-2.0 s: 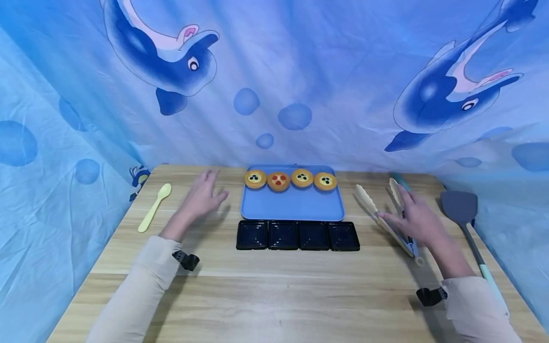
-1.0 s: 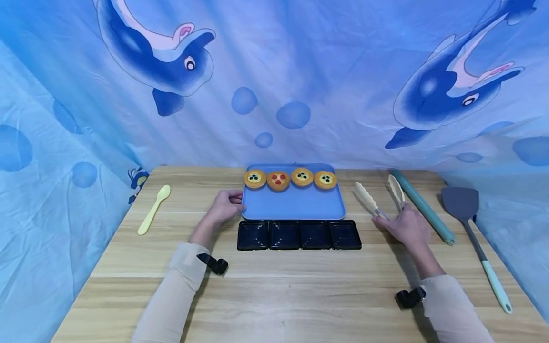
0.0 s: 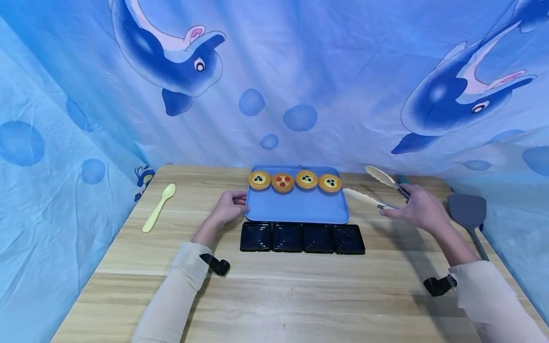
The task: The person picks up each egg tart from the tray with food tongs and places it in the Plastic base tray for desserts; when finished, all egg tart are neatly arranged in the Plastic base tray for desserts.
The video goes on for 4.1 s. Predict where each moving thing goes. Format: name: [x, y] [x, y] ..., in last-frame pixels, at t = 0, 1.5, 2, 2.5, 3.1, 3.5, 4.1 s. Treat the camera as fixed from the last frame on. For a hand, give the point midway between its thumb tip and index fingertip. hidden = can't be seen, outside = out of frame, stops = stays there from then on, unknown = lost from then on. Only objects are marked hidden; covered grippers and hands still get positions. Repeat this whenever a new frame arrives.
cream-tipped metal food tongs: [393, 198] [360, 186] [366, 185] [375, 198] [395, 216] [398, 225] [390, 236]
egg tart with blueberries: [330, 183] [330, 181] [335, 180] [338, 193] [354, 211] [356, 221] [351, 234]
right hand: [388, 199] [357, 187] [363, 186] [369, 199] [390, 218] [391, 228] [386, 239]

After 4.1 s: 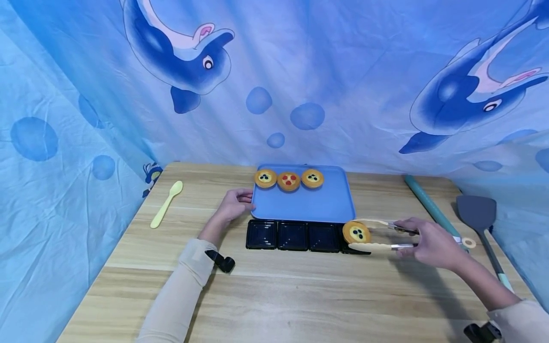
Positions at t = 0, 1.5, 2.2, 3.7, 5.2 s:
cream-tipped metal food tongs: [397, 236] [395, 216] [361, 188] [342, 181] [373, 218]
egg tart with blueberries: [313, 178] [313, 178] [313, 178] [312, 177] [330, 217]
right hand: [393, 239] [389, 216] [354, 189] [340, 182] [367, 223]

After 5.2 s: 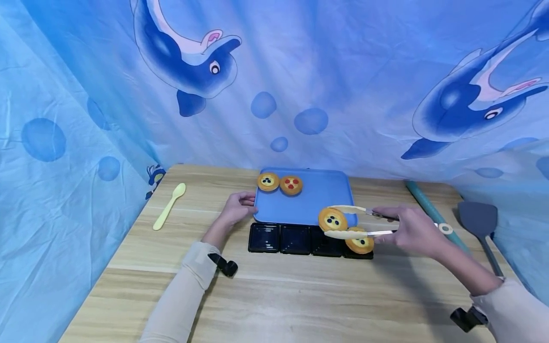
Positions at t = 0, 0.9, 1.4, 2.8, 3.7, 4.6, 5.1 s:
cream-tipped metal food tongs: [376, 223] [365, 236] [366, 237] [368, 224] [327, 189] [321, 186] [322, 185]
egg tart with blueberries: [333, 221] [327, 236] stops
right hand: [370, 227] [363, 241] [364, 241] [365, 225] [324, 190] [316, 188] [317, 188]

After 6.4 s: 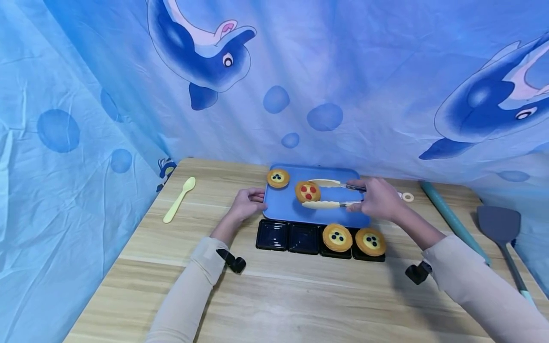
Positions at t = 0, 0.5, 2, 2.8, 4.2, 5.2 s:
cream-tipped metal food tongs: [347, 195] [353, 211] [342, 227] [343, 224] [319, 179] [305, 182]
egg tart with red berries: [308, 192] [310, 211] [304, 234] stops
right hand: [342, 198] [348, 213] [338, 229] [339, 226] [316, 179] [300, 184]

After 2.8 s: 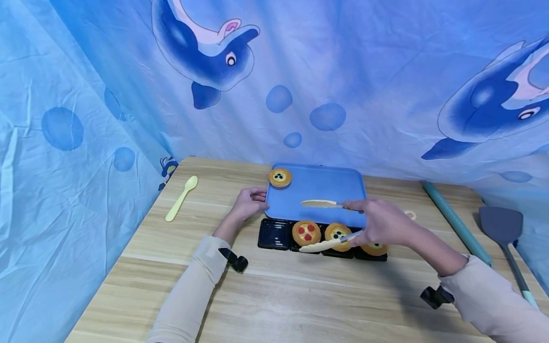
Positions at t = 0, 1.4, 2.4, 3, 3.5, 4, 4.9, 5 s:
cream-tipped metal food tongs: [346, 223] [322, 178] [307, 181] [312, 182] [318, 193] [313, 209] [312, 225] [312, 225]
egg tart with blueberries: [280, 177] [280, 177] [279, 177] [283, 180] [284, 191] [276, 210] [275, 229] [275, 229]
right hand: [342, 225] [318, 179] [302, 183] [307, 184] [313, 195] [308, 212] [307, 229] [306, 230]

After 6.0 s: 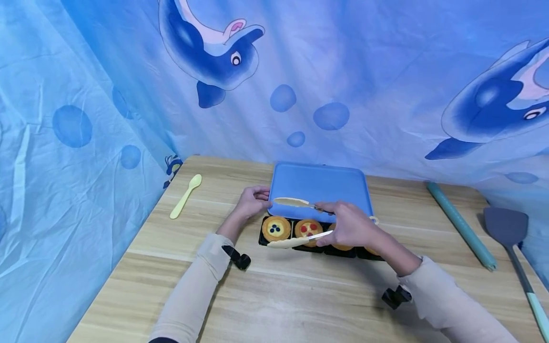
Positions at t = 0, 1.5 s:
cream-tipped metal food tongs: [314, 223] [415, 217]
right hand: [311, 225] [411, 220]

